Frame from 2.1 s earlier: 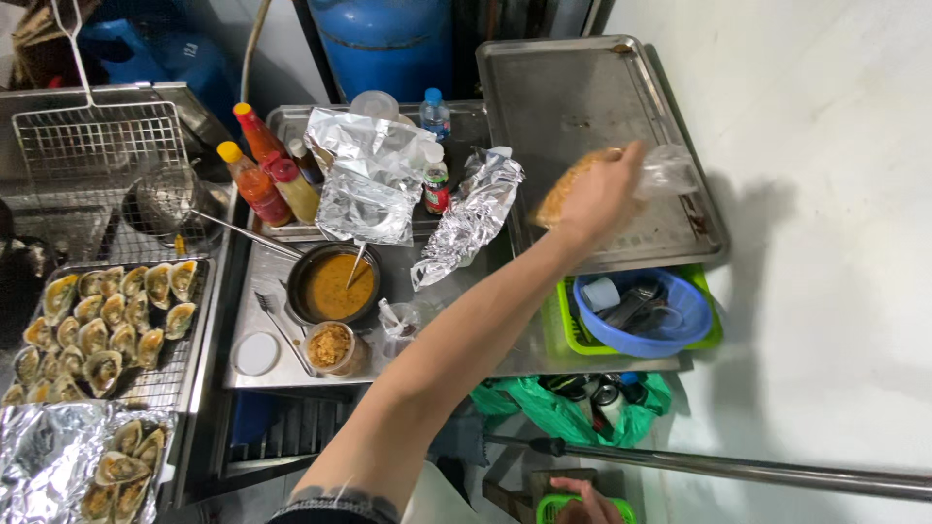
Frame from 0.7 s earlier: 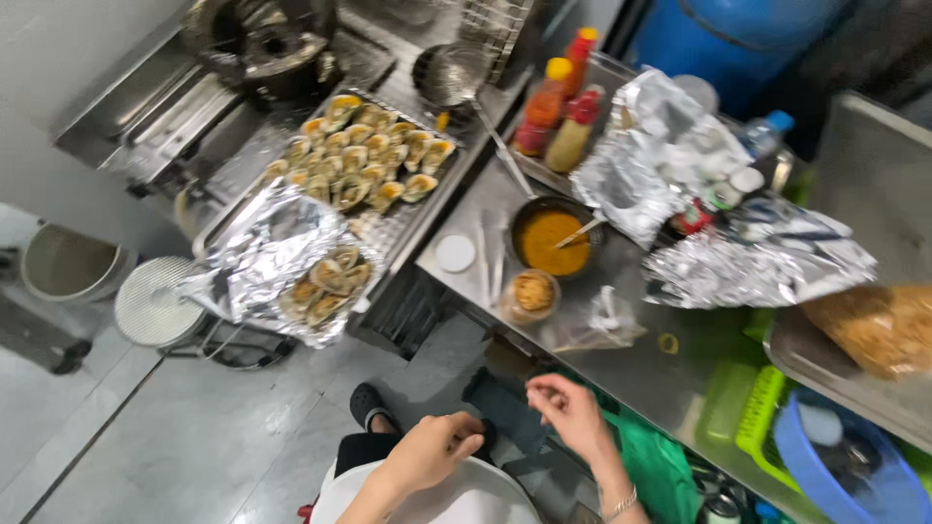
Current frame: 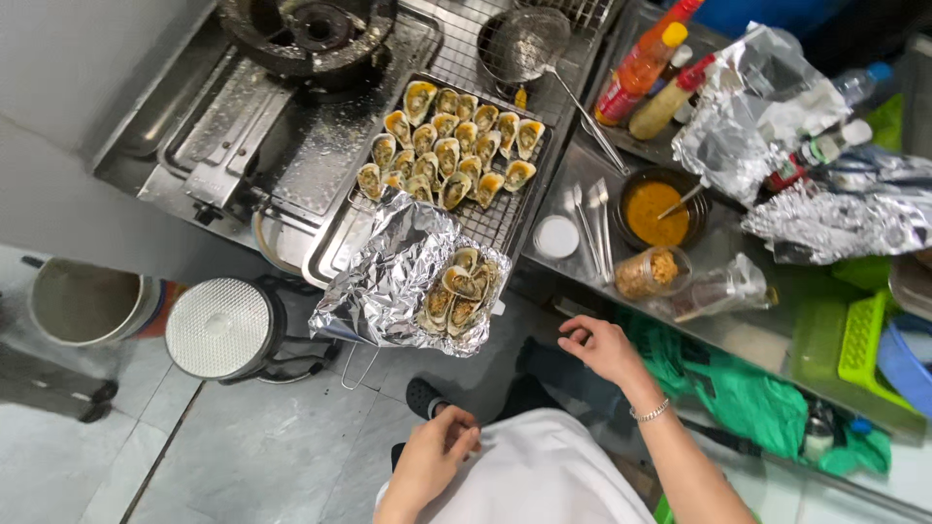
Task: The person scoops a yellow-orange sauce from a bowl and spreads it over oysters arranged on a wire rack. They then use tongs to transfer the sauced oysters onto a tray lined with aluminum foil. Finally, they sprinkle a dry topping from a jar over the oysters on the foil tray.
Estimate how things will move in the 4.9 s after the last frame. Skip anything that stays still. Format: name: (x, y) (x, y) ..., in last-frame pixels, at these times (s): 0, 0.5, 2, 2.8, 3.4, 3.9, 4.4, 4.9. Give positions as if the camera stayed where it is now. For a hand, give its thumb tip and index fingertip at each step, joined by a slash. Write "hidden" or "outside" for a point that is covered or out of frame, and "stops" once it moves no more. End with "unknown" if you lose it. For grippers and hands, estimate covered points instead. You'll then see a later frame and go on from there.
clear jar of fried shallots: (651, 272) (651, 268) (409, 351) (423, 363) (436, 365) (417, 379) stops
short metal spoon: hidden hidden (396, 302) (416, 343) (446, 329) (484, 256) (489, 258) (488, 243)
left hand: (475, 431)/(476, 433) (479, 400)/(484, 411) (444, 362)/(365, 355) (459, 371)/(381, 361) (471, 379)/(399, 361) (459, 389)/(380, 380) (464, 386)/(388, 375) (467, 388)/(389, 379)
right hand: (560, 341)/(561, 337) (649, 294)/(685, 258) (410, 315)/(408, 314) (435, 324)/(421, 330) (457, 296)/(447, 306) (508, 223)/(498, 230) (514, 228)/(504, 235) (516, 216)/(505, 222)

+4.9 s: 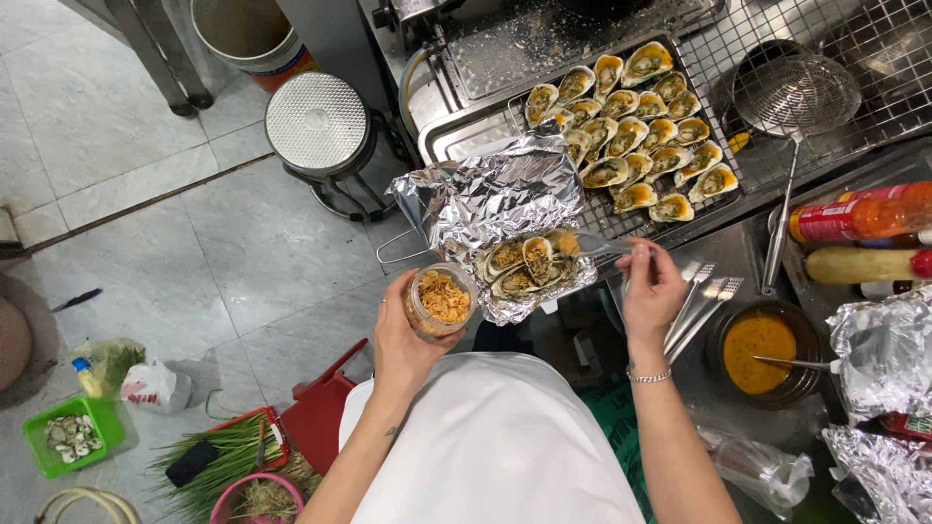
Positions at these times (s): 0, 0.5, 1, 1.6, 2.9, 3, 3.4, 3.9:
clear jar of fried shallots: (440, 300) (441, 298) (441, 297) (448, 293) (451, 296) (452, 296) (453, 297) (460, 302)
short metal spoon: (594, 245) (593, 246) (598, 247) (581, 274) (552, 268) (553, 271) (552, 266) (490, 297)
left hand: (466, 339)/(416, 273) (465, 336)/(417, 269) (465, 337)/(418, 270) (471, 334)/(426, 263) (464, 337)/(429, 266) (464, 336)/(429, 266) (466, 338)/(430, 266) (475, 337)/(441, 269)
right hand: (642, 245)/(627, 241) (635, 246)/(621, 242) (646, 249)/(632, 245) (610, 284)/(600, 278) (600, 277)/(586, 271) (593, 278)/(581, 271) (602, 274)/(590, 265) (520, 296)/(509, 292)

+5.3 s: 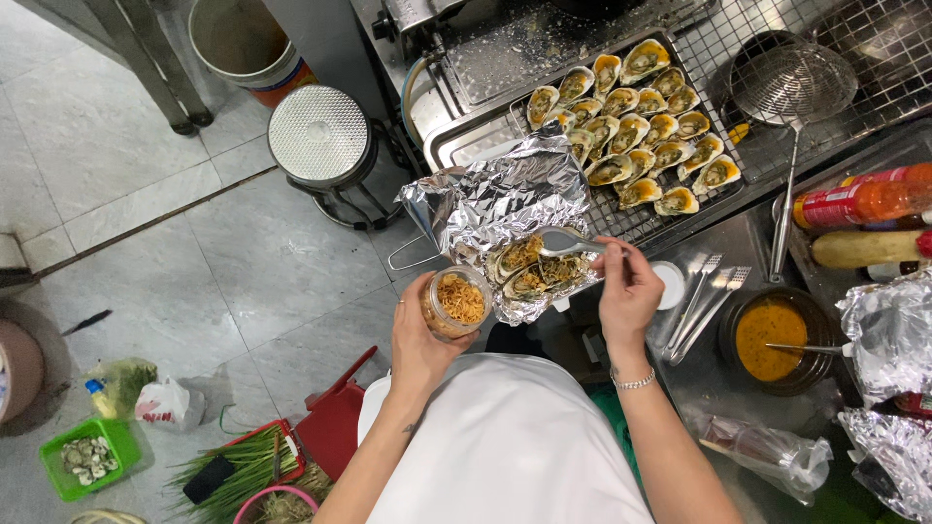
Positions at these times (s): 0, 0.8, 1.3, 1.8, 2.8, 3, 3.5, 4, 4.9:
clear jar of fried shallots: (457, 301) (616, 357) (622, 360) (651, 310) (692, 287) stops
short metal spoon: (569, 243) (685, 350) (694, 353) (720, 304) (752, 287) stops
white round jar lid: (667, 284) (667, 284) (641, 287) (869, 428) (798, 520) stops
foil-lined takeaway box: (888, 458) (888, 458) (888, 458) (888, 458) (888, 458) (888, 458) outside (926, 514) (459, 99)
left hand: (477, 340)/(433, 275) (622, 399)/(617, 320) (625, 391)/(621, 323) (656, 338)/(641, 277) (635, 378)/(628, 393) (621, 325)/(620, 351) (618, 354)/(606, 370) (668, 360)/(674, 332) (442, 181)/(445, 189)
right hand: (612, 247)/(599, 240) (650, 419)/(693, 366) (624, 313)/(647, 253) (826, 423)/(892, 429) outside outside (873, 510)/(882, 512) outside (663, 334)/(686, 338)

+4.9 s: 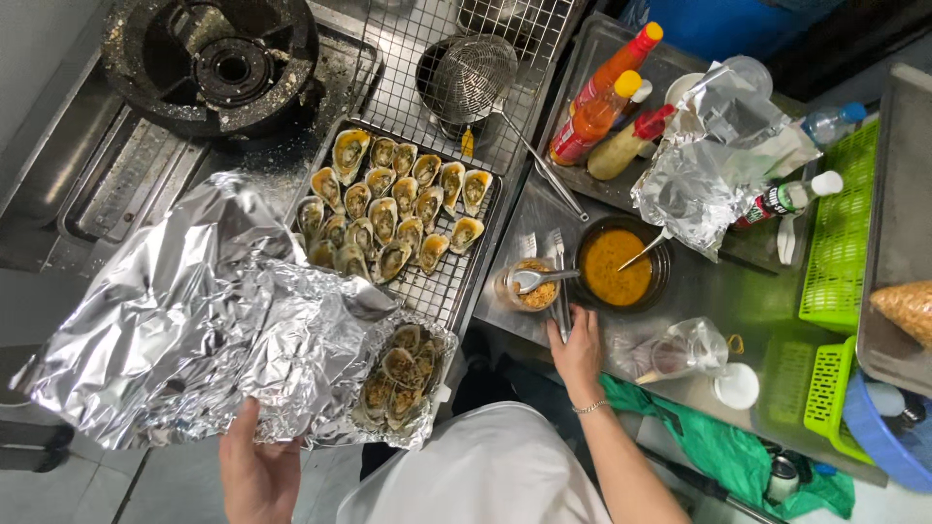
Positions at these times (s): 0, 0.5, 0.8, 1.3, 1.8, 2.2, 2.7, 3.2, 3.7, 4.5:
foil-lined takeaway box: (211, 320) (191, 317) (170, 334) (192, 365) (209, 392) (222, 389) (277, 355) (279, 355) (249, 374) (278, 346)
metal tongs: (555, 284) (583, 351) (650, 364) (471, 259) (468, 252) (493, 234) (451, 347) (454, 346) (548, 239) (544, 236)
sauced half-shell oyster: (390, 261) (390, 261) (390, 261) (390, 261) (396, 256) (389, 252) (353, 392) (359, 385) (349, 383) (371, 369)
left hand: (251, 402)/(267, 395) (246, 394)/(239, 395) (224, 401)/(242, 371) (258, 430)/(267, 424) (285, 441)/(299, 459) (313, 425)/(318, 466) (352, 406)/(363, 420) (375, 399)/(353, 453) (346, 417)/(342, 433) (371, 414)/(348, 404)
right hand: (550, 320)/(568, 307) (595, 399)/(611, 384) (658, 417)/(678, 399) (500, 270)/(508, 272) (502, 259)/(505, 262) (539, 245)/(538, 245) (499, 336)/(503, 342) (503, 339)/(507, 342) (574, 245)/(579, 270) (570, 241)/(571, 250)

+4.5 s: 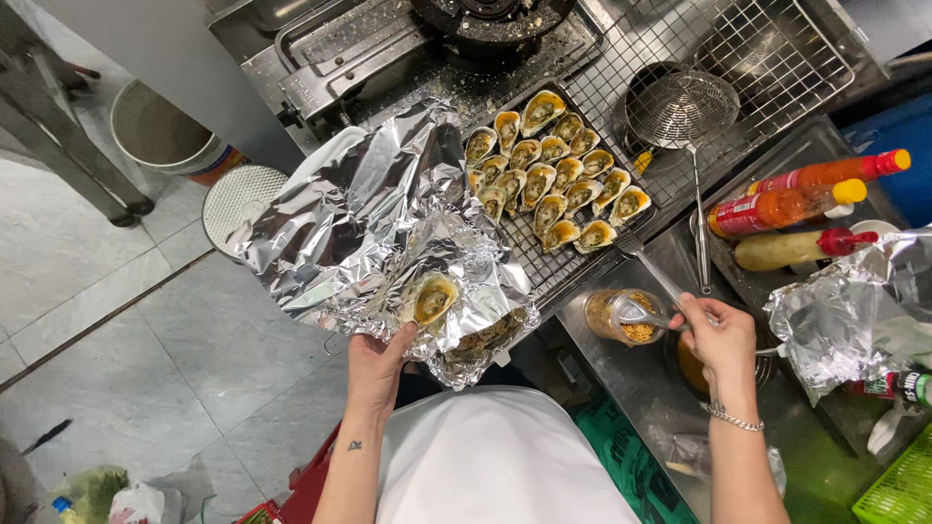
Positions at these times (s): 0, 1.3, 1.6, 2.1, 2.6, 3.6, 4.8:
foil-lined takeaway box: (386, 233) (418, 231) (422, 232) (419, 229) (485, 252) (504, 262) (382, 227)
metal tongs: (663, 279) (584, 300) (585, 298) (595, 292) (602, 269) (546, 249) (639, 269)
sauced half-shell oyster: (433, 301) (457, 300) (460, 302) (460, 295) (434, 304) (443, 318) (413, 297)
sauced half-shell oyster: (594, 236) (490, 267) (492, 268) (500, 254) (492, 300) (484, 332) (441, 269)
left hand: (414, 338)/(398, 318) (442, 320)/(399, 348) (439, 322)/(404, 338) (435, 319)/(404, 333) (402, 284)/(391, 243) (416, 299)/(412, 255) (388, 312)/(370, 292)
right hand: (682, 298)/(676, 308) (625, 321)/(616, 335) (626, 318)/(617, 332) (637, 315)/(629, 331) (647, 270)/(640, 281) (588, 247)/(566, 233) (665, 291)/(655, 304)

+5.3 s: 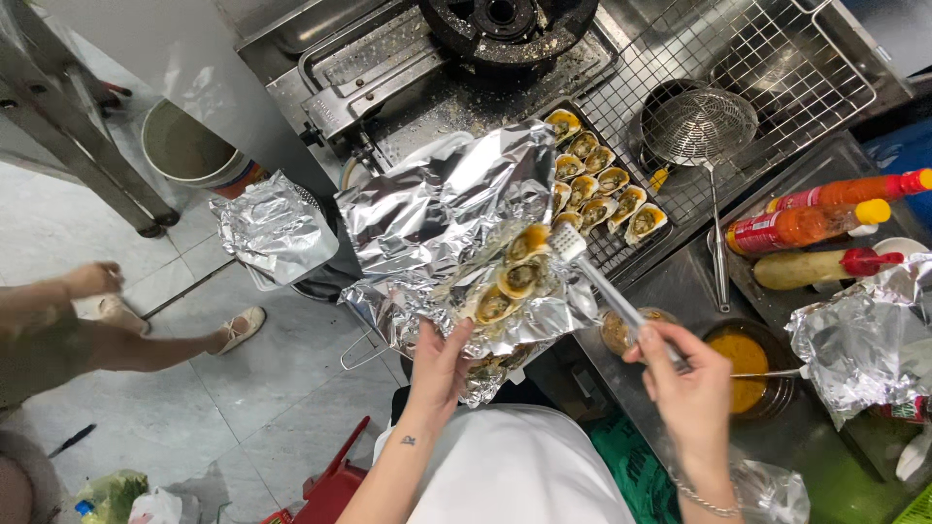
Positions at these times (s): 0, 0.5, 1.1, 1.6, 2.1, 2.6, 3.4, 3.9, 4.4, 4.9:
foil-lined takeaway box: (466, 236) (469, 239) (395, 234) (377, 236) (375, 238) (379, 238) (373, 234) (389, 230) (442, 208) (457, 211)
metal tongs: (609, 291) (598, 302) (622, 270) (571, 242) (574, 238) (569, 240) (595, 240) (638, 218) (554, 289) (549, 297)
sauced half-shell oyster: (494, 304) (503, 306) (434, 305) (421, 306) (422, 309) (425, 306) (426, 296) (438, 284) (492, 272) (498, 276)
sauced half-shell oyster: (521, 277) (527, 278) (457, 273) (440, 273) (441, 274) (445, 274) (442, 261) (452, 248) (501, 229) (515, 230)
sauced half-shell oyster: (529, 243) (515, 252) (442, 251) (422, 251) (419, 254) (422, 254) (417, 243) (416, 232) (458, 208) (473, 210)
sauced half-shell oyster: (506, 218) (506, 218) (506, 218) (506, 218) (506, 218) (506, 218) (525, 215) (550, 181) (455, 252) (456, 259)
left hand: (470, 322)/(442, 300) (477, 323)/(446, 301) (410, 329)/(391, 310) (396, 337)/(376, 320) (400, 335)/(378, 318) (403, 336)/(377, 314) (407, 325)/(389, 313) (422, 311)/(396, 293) (472, 298)/(455, 291) (479, 302)/(459, 290)
right hand: (641, 340)/(633, 327) (619, 338)/(621, 334) (638, 294)/(638, 298) (592, 261)/(591, 264) (597, 257)/(593, 260) (594, 257)/(593, 259) (617, 265)/(612, 265) (668, 250)/(659, 252) (584, 325)/(574, 320) (577, 328)/(573, 329)

